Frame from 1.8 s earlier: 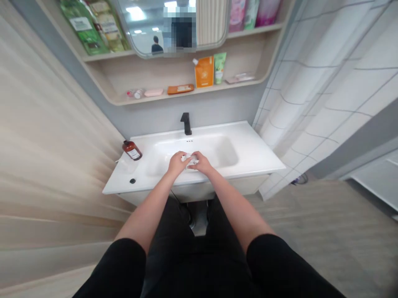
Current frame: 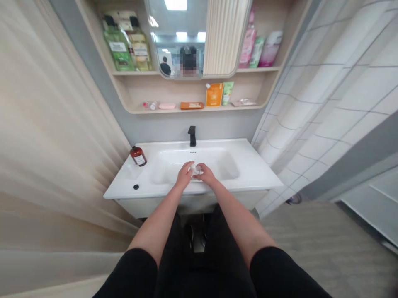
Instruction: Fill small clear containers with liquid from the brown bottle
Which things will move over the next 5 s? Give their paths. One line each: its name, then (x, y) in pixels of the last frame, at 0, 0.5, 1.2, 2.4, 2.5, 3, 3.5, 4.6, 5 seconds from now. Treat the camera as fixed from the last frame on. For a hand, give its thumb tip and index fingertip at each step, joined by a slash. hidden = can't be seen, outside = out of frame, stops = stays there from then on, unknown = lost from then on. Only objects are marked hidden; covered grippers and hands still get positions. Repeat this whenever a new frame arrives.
small clear container: (198, 171) (198, 171) (198, 171) (197, 173) (197, 173) (218, 163) (255, 162) stops
small clear container: (134, 171) (134, 171) (134, 171) (134, 171) (134, 171) (134, 171) (134, 171) (134, 171) (127, 164)
white pump cap: (193, 168) (193, 169) (193, 168) (191, 168) (192, 169) (222, 160) (259, 158) stops
left hand: (192, 169)/(195, 163) (193, 169)/(195, 163) (193, 169)/(191, 160) (194, 170)/(191, 162) (194, 170)/(190, 160) (185, 178)/(182, 177) (185, 179)/(182, 179) (139, 156)/(124, 148) (135, 168)/(125, 163)
right hand: (193, 177)/(197, 168) (194, 176)/(197, 167) (194, 176)/(197, 167) (193, 177)/(196, 168) (193, 176)/(197, 167) (216, 163)/(224, 158) (249, 160)/(261, 157) (202, 173)/(202, 174) (203, 173)/(203, 173)

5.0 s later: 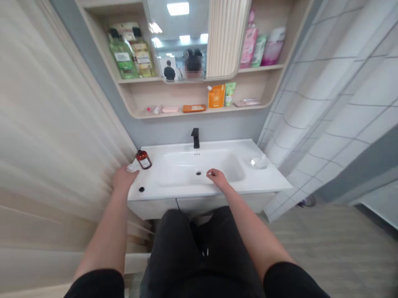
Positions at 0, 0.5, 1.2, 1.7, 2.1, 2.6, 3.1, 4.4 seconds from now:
small clear container: (133, 167) (199, 179) (201, 176) stops
white pump cap: (129, 168) (193, 177) (196, 173) (194, 173) (194, 173) (193, 173) (193, 172) (187, 172)
left hand: (140, 170)/(131, 166) (200, 182)/(197, 174) (196, 172)/(197, 170) (195, 173)/(193, 172) (197, 175)/(195, 173) (197, 174)/(192, 174) (197, 174)/(195, 174) (191, 171)/(189, 173)
right hand: (207, 175)/(207, 175) (199, 187)/(196, 173) (197, 182)/(199, 172) stops

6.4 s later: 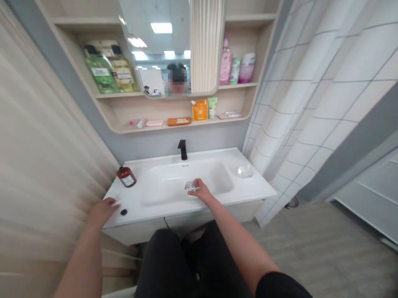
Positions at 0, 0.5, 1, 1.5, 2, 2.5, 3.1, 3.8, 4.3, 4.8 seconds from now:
brown bottle with white label: (127, 177) (127, 177) (147, 181) (172, 186) (176, 185) (175, 185) (173, 185) stops

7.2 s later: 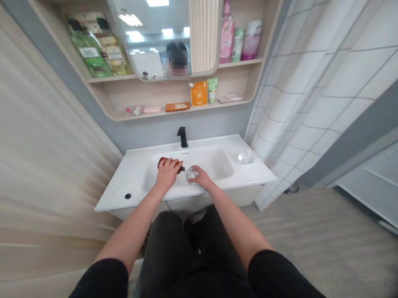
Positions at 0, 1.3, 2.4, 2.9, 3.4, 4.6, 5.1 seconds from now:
brown bottle with white label: (170, 165) (172, 165) (172, 163) (173, 162) (176, 159) (179, 157) (172, 167)
left hand: (176, 169)/(183, 163) (178, 170)/(185, 163) (178, 170)/(187, 164) (178, 169)/(188, 163) (182, 168)/(191, 163) (183, 171)/(193, 169) (179, 171)/(184, 163)

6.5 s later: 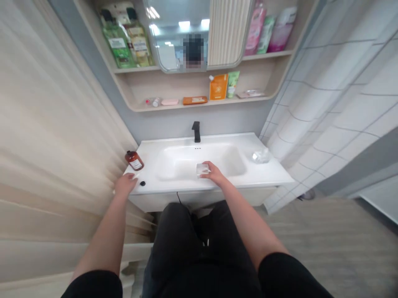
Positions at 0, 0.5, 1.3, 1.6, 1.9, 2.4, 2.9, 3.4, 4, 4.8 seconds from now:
white pump cap: (135, 176) (182, 166) (198, 166) stops
left hand: (137, 179)/(134, 176) (183, 165)/(184, 165) (201, 167)/(202, 162) (202, 168)/(202, 161) (201, 167)/(203, 159) (202, 168)/(203, 160) (203, 168)/(203, 159) (201, 167)/(203, 160) (203, 168)/(202, 160) (203, 167)/(200, 161)

